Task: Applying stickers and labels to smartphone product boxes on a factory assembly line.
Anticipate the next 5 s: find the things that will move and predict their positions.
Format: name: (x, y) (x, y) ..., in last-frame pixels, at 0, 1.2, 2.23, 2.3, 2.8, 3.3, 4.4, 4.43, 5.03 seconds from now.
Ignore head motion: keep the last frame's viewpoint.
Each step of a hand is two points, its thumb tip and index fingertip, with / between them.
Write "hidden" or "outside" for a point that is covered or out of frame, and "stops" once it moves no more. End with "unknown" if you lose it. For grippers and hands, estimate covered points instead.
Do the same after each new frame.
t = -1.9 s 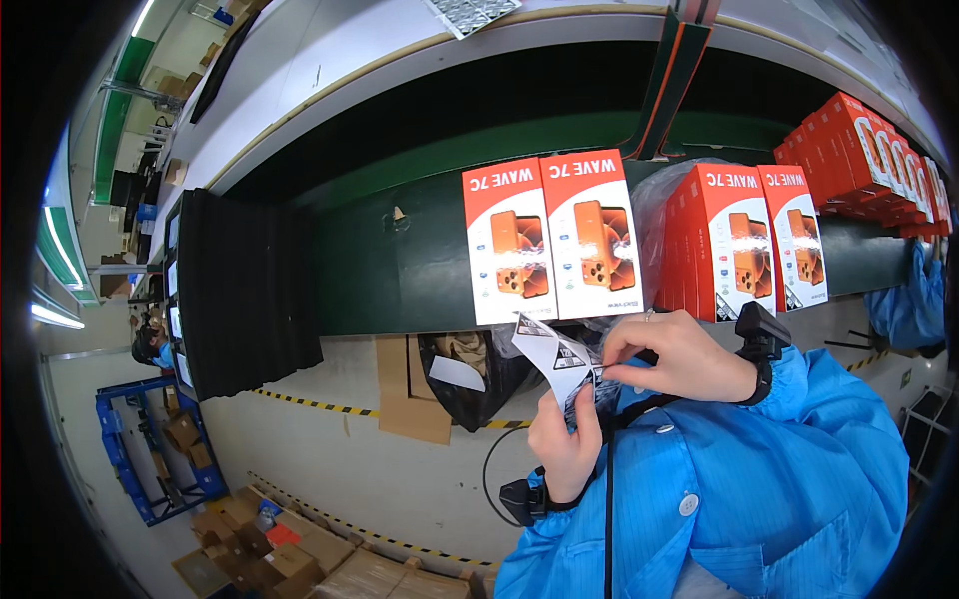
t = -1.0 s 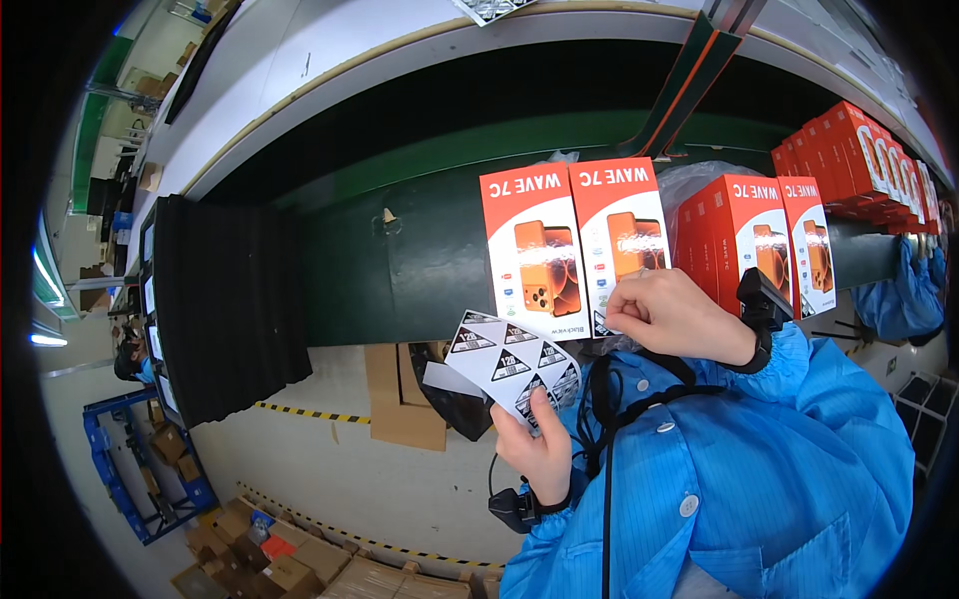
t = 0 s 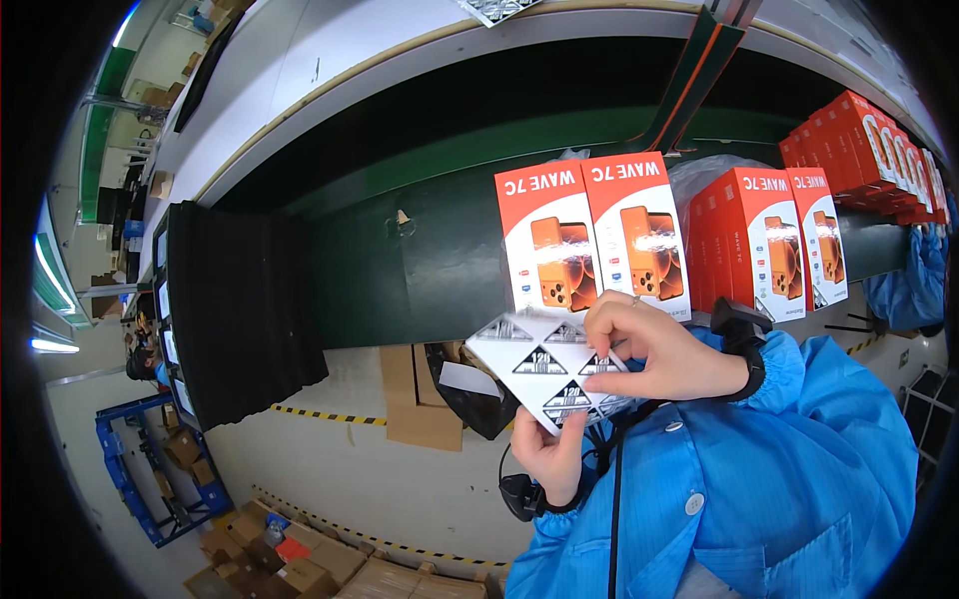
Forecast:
sheet of triangular stickers: (548, 367) (471, 389) (451, 386) (448, 391) (556, 327) (746, 313) (835, 283) (830, 281) (775, 263)
pair of red WAVE 7C boxes: (592, 240) (592, 240) (592, 240) (592, 240) (593, 235) (802, 227) (858, 249) (850, 248) (805, 237)
triangular sticker: hidden (537, 368) (534, 329) (535, 324) hidden hidden hidden hidden hidden
left hand: (571, 405)/(549, 398) (499, 398)/(487, 401) (484, 404)/(461, 397) (480, 411)/(450, 399) (495, 325)/(502, 301) (707, 330)/(702, 310) (834, 277)/(825, 269) (829, 272)/(821, 264) (771, 256)/(768, 260)
right hand: (594, 389)/(603, 354) (552, 379)/(560, 366) (547, 323)/(551, 301) (557, 334)/(564, 311) (645, 331)/(681, 252) (861, 298)/(855, 258) (875, 273)/(859, 254) (869, 268)/(853, 250) (834, 248)/(817, 238)

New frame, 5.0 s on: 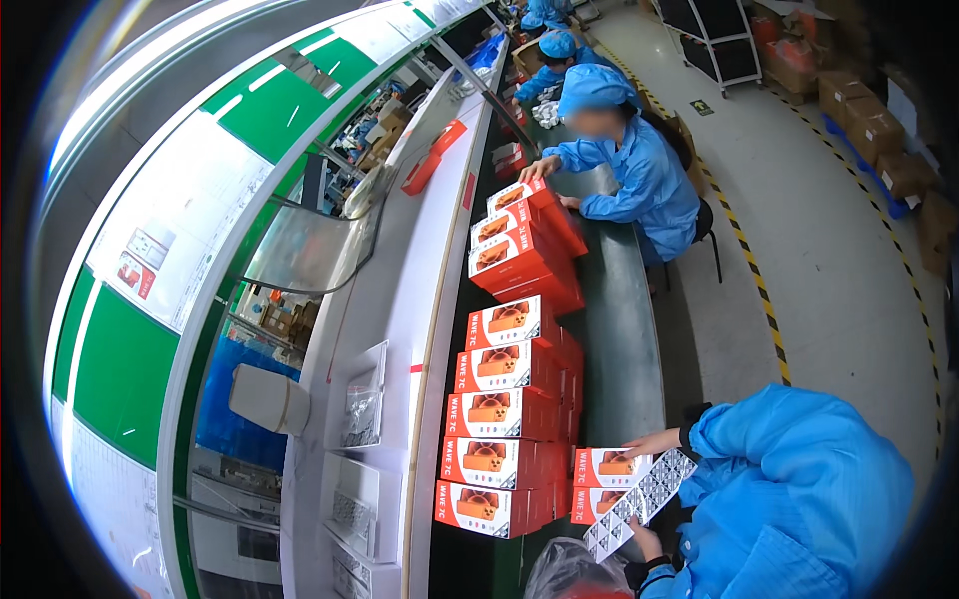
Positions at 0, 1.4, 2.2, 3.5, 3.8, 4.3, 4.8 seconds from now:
sheet of triangular stickers: (640, 503) (634, 504) (628, 505) (637, 513) (604, 580) outside outside
left hand: (630, 518)/(637, 508) (629, 514)/(633, 502) (621, 518)/(625, 502) (622, 526)/(600, 532) (619, 584)/(600, 582) outside outside
right hand: (621, 457)/(615, 460) (619, 453)/(622, 450) (615, 455)/(617, 451) (614, 460)/(610, 423) (615, 555)/(615, 558) outside outside

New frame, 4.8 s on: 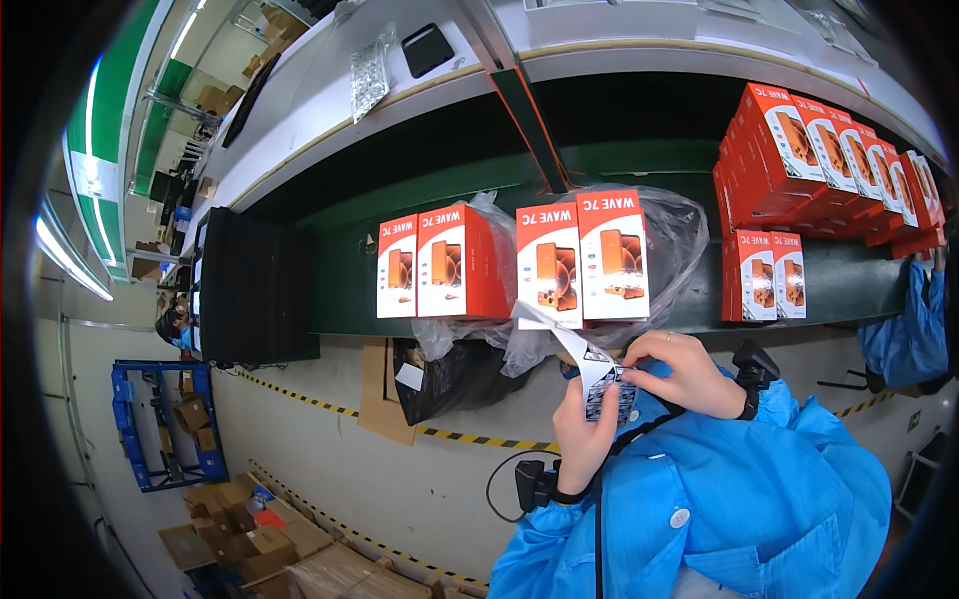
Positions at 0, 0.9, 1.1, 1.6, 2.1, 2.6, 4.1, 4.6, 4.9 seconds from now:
sheet of triangular stickers: (592, 367) (536, 348) (536, 344) (521, 347) (520, 336) (473, 382) (441, 345) (442, 350) (434, 367)
triangular sticker: (617, 373) (593, 311) stops
triangular sticker: hidden hidden hidden hidden hidden (510, 366) (534, 319) (526, 320) (526, 320)
left hand: (614, 386)/(601, 374) (552, 372)/(546, 368) (550, 371)/(543, 364) (543, 370)/(535, 364) (527, 374)/(520, 363) (523, 383)/(518, 374) (463, 367)/(456, 362) (459, 368)/(455, 358) (461, 378)/(457, 369)
right hand: (631, 379)/(631, 364) (603, 308)/(607, 307) (604, 308)/(608, 308) (597, 324)/(610, 305) (547, 358)/(549, 335) (527, 380)/(521, 360) (546, 322)/(555, 315) (481, 377)/(479, 356) (477, 387)/(478, 368)

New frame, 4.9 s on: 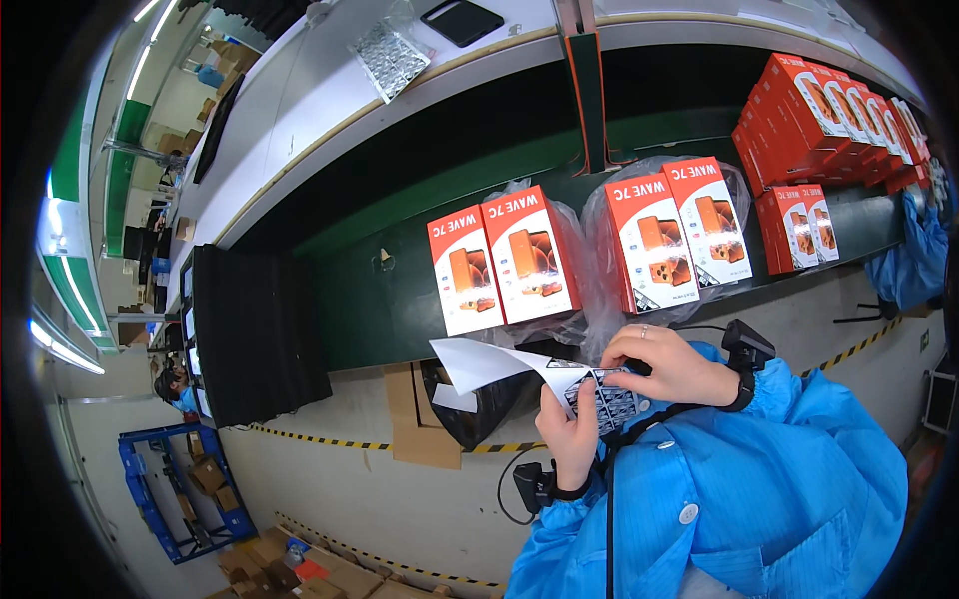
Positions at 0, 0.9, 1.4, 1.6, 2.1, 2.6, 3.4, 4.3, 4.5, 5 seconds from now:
sheet of triangular stickers: (551, 377) (556, 360) (443, 366) (444, 355) (438, 348) (455, 346) (401, 393) (412, 369) (410, 370) (456, 336)
triangular sticker: hidden (584, 371) (520, 312) (520, 312) (519, 315) (509, 313) (490, 309) hidden hidden (528, 315)
triangular sticker: hidden hidden hidden hidden hidden hidden (448, 374) (466, 327) (465, 329) hidden
left hand: (588, 382)/(575, 373) (579, 377)/(568, 376) (458, 377)/(454, 378) (459, 370)/(456, 371) (460, 363)/(455, 364) (474, 376)/(464, 363) (464, 386)/(455, 377) (438, 376)/(439, 375) (435, 374)/(437, 373) (443, 336)/(445, 321)
right hand: (612, 386)/(609, 365) (596, 372)/(599, 359) (528, 310)/(535, 307) (530, 312)/(537, 309) (528, 313)/(534, 297) (487, 329)/(498, 312) (460, 383)/(458, 369) (472, 323)/(478, 321) (471, 325)/(477, 320) (533, 291)/(555, 229)

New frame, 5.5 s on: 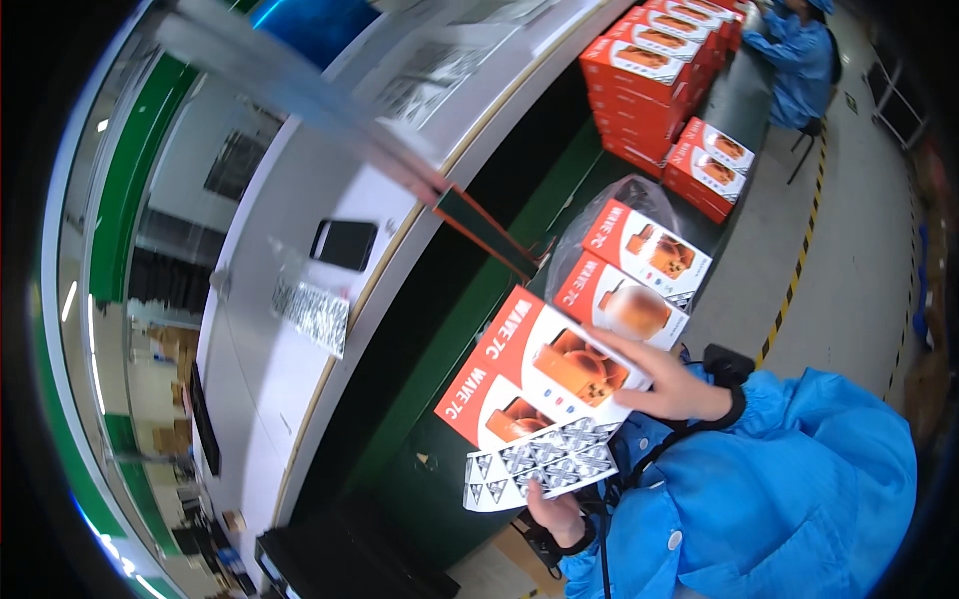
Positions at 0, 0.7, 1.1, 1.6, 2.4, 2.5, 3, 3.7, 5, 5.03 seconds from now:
sheet of triangular stickers: (539, 464) (620, 349) (714, 233) (721, 193) (712, 304) (694, 335) (663, 347) (644, 377) (645, 385) (643, 391)
pair of red WAVE 7C boxes: (536, 382) (628, 270) (728, 149) (713, 132) stops
triangular sticker: hidden hidden hidden hidden hidden hidden (692, 336) (665, 312) (670, 305) (670, 305)
left hand: (528, 479)/(527, 449) (621, 362)/(612, 335) (725, 238)/(717, 230) (723, 195)/(708, 188) (738, 296)/(713, 302) (733, 312)/(710, 319) (701, 344)/(688, 349) (685, 375)/(671, 379) (687, 381)/(678, 377) (687, 383)/(679, 379)
right hand: (617, 398)/(597, 331) (686, 245)/(650, 233) (780, 136)/(737, 130) (739, 136)/(729, 118) (749, 273)/(740, 263) (746, 290)/(736, 279) (705, 327)/(700, 320) (671, 304)/(671, 301) (698, 362)/(684, 356) (697, 365)/(683, 359)

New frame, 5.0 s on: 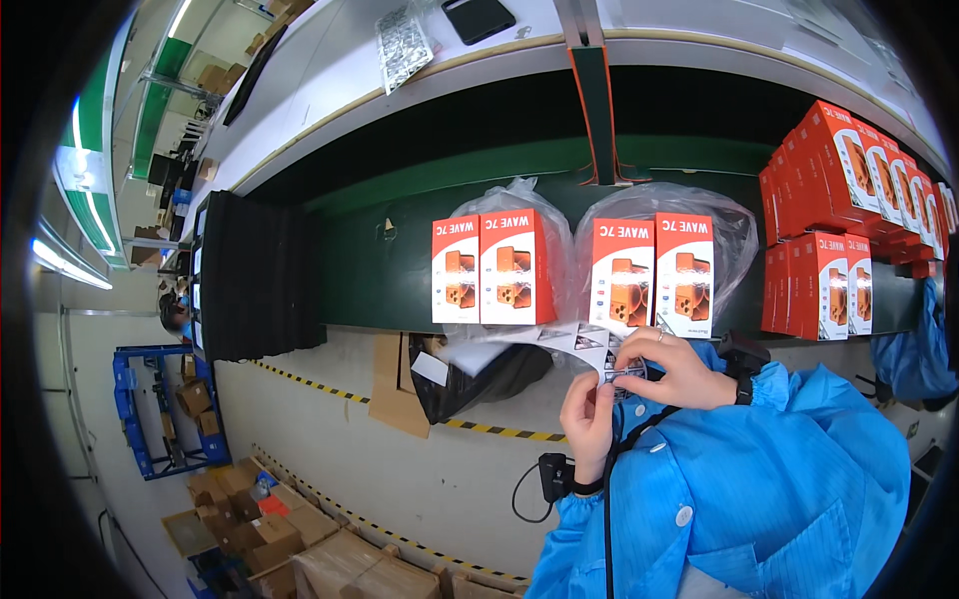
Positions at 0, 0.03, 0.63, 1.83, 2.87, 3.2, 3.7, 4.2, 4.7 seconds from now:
sheet of triangular stickers: (577, 347) (570, 349) (526, 340) (495, 354) (445, 350) (440, 363) (437, 356) (473, 369) (456, 428)
triangular sticker: (611, 374) (611, 374) (586, 368) (600, 331) stops
triangular sticker: hidden hidden hidden hidden (487, 361) (492, 314) (491, 315) (469, 319) (469, 319)
left hand: (605, 385)/(604, 374) (604, 386)/(603, 376) (592, 370)/(577, 355) (531, 370)/(518, 362) (475, 374)/(470, 366) (458, 375)/(456, 370) (459, 374)/(458, 369) (499, 403)/(491, 391) (510, 405)/(509, 395)
right hand: (626, 384)/(623, 367) (623, 384)/(620, 367) (596, 371)/(598, 359) (604, 329)/(617, 324) (504, 362)/(508, 353) (507, 313)/(513, 313) (503, 311)/(511, 296) (506, 369)/(514, 354) (515, 408)/(511, 393)

